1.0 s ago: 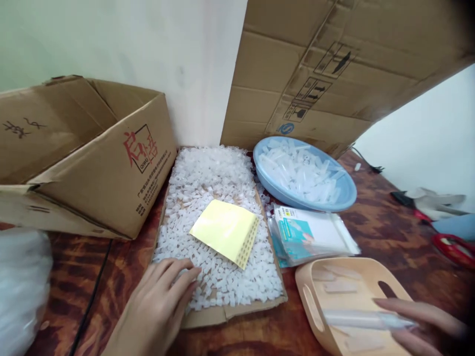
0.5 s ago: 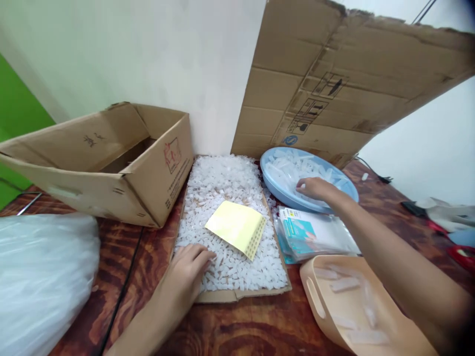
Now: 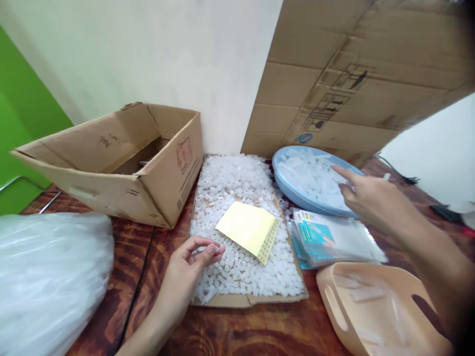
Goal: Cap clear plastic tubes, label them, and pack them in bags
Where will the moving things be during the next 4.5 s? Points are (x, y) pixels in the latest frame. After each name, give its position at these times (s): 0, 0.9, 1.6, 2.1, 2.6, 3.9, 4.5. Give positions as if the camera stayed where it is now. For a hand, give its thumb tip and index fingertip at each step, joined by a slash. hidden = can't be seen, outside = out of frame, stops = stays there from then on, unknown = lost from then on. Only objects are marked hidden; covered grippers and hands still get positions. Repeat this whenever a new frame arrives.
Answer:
clear plastic tube: hidden (257, 280) (283, 271) (280, 270) (267, 272) (265, 289) (305, 255)
small clear plastic cap: hidden hidden hidden (226, 219) (247, 270) hidden hidden
left hand: (218, 244)/(216, 246) (235, 265)/(234, 266) (207, 214)/(212, 211) (229, 224)/(230, 218) (240, 275)/(248, 267) (247, 298)/(251, 307) (254, 254)/(264, 241)
right hand: (346, 183)/(338, 169) (251, 282)/(245, 273) (266, 271)/(261, 263) (271, 273)/(265, 259) (258, 262)/(258, 276) (262, 299)/(256, 288) (299, 247)/(298, 243)

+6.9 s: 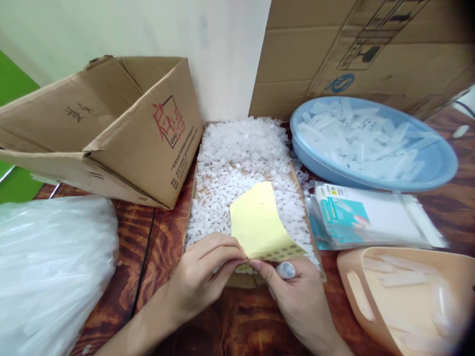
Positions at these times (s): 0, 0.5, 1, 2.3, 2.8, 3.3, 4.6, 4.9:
yellow sticker sheet: (263, 227) (262, 228) (256, 229) (262, 216) stops
clear plastic tube: (286, 271) (283, 272) (279, 274) (254, 268) (256, 269) (258, 265) (429, 344) (429, 344)
left hand: (238, 259)/(247, 260) (238, 259)/(247, 259) (232, 262)/(239, 267) (243, 263)/(246, 267) (240, 265)/(248, 261) (245, 283)/(258, 264) (226, 249)/(228, 254) (227, 254)/(229, 256)
right hand: (253, 257)/(276, 293) (253, 258)/(274, 292) (249, 262)/(277, 296) (253, 265)/(240, 268) (253, 266)/(240, 269) (255, 266)/(243, 266) outside/(450, 282) (361, 164)/(355, 167)

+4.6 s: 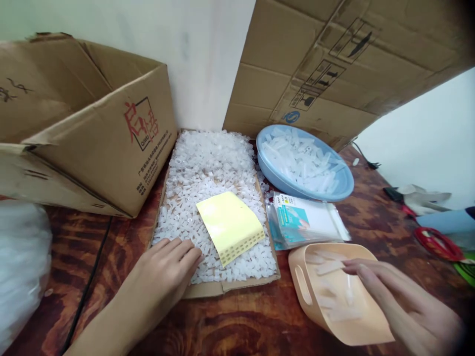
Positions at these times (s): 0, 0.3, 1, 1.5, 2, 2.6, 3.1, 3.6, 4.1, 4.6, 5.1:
clear plastic tube: hidden (309, 175) (293, 275) (234, 278) (246, 280) (258, 260) (241, 259) (228, 265) (223, 265) (228, 267) (242, 307)
small clear plastic cap: hidden hidden hidden hidden hidden (194, 199) (206, 238) (204, 259) (205, 266) (211, 267) hidden
left hand: (195, 258)/(197, 263) (196, 263)/(197, 266) (205, 263)/(208, 267) (209, 257)/(211, 261) (222, 249)/(224, 256) (193, 205)/(200, 194) (207, 238)/(201, 234) (215, 267)/(202, 259) (211, 272)/(221, 257) (214, 274)/(222, 256) (223, 313)/(232, 335)
right hand: (363, 266)/(352, 264) (304, 180)/(300, 182) (269, 259)/(265, 245) (220, 273)/(226, 276) (236, 274)/(238, 280) (248, 256)/(245, 253) (235, 256)/(230, 252) (232, 273)/(221, 262) (226, 271)/(224, 255) (232, 261)/(231, 264) (240, 327)/(225, 317)

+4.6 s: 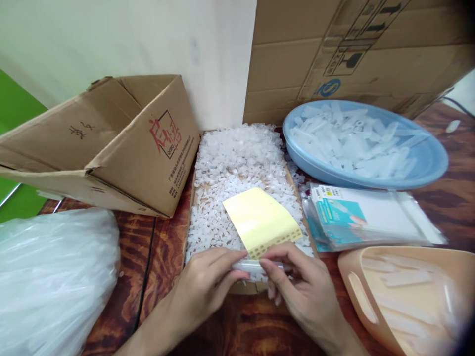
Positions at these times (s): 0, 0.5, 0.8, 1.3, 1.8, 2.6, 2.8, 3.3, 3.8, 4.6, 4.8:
yellow sticker sheet: (261, 222) (261, 222) (261, 222) (261, 222) (266, 220) (277, 239) stops
clear plastic tube: (258, 267) (274, 312) (271, 293) (326, 253) (300, 251) (291, 268) (288, 268) (282, 274) (281, 276) stops
left hand: (244, 272)/(251, 256) (255, 314)/(266, 338) (262, 302)/(258, 297) (251, 259)/(255, 237) (252, 255)/(261, 239) (243, 258)/(244, 248) (243, 261)/(252, 250) (243, 266)/(252, 263) (242, 265)/(253, 265) (239, 264)/(251, 270) (239, 264)/(250, 271)
right hand: (262, 261)/(261, 264) (270, 334)/(252, 321) (263, 324)/(269, 294) (321, 240)/(324, 240) (289, 246)/(290, 253) (256, 255)/(253, 264) (255, 255)/(252, 262) (255, 262)/(248, 262) (256, 264)/(247, 260) (257, 266)/(246, 264) (256, 267)/(246, 265)

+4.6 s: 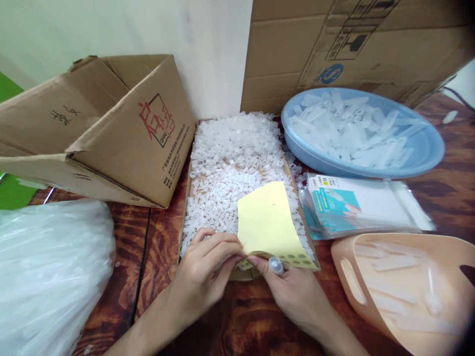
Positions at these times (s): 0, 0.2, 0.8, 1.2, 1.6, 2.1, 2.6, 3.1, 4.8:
yellow sticker sheet: (271, 225) (271, 225) (267, 227) (275, 221) (277, 213) stops
clear plastic tube: (276, 265) (276, 265) (276, 268) (290, 253) (267, 262) (246, 270) (247, 271) (249, 270) hidden
left hand: (235, 252)/(246, 258) (234, 252)/(245, 258) (231, 254)/(241, 261) (229, 254)/(233, 262) (235, 264)/(233, 274) (239, 267)/(239, 272) (236, 266)/(240, 270) (233, 270)/(244, 262) (214, 241)/(226, 236)
right hand: (252, 254)/(242, 253) (251, 255)/(241, 254) (248, 257)/(238, 263) (260, 241)/(264, 256) (264, 257)/(259, 265) (244, 266)/(243, 278) stops

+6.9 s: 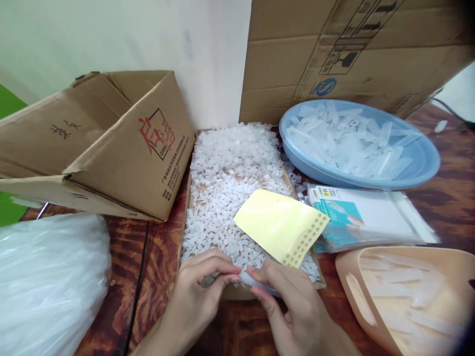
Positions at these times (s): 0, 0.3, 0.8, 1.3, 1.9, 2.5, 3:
clear plastic tube: (258, 284) (260, 273) (257, 271) (265, 279) (261, 273) (275, 314) (288, 289)
left hand: (237, 272)/(244, 279) (239, 266)/(245, 259) (241, 269)/(248, 259) (242, 285)/(253, 274) (238, 281)/(249, 266) (252, 303)/(265, 328) (266, 297)/(268, 295)
right hand: (263, 286)/(249, 285) (262, 276)/(251, 275) (264, 273)/(248, 268) (258, 274)/(256, 261) (267, 267)/(261, 268) (284, 343)/(255, 312) (282, 302)/(281, 291)

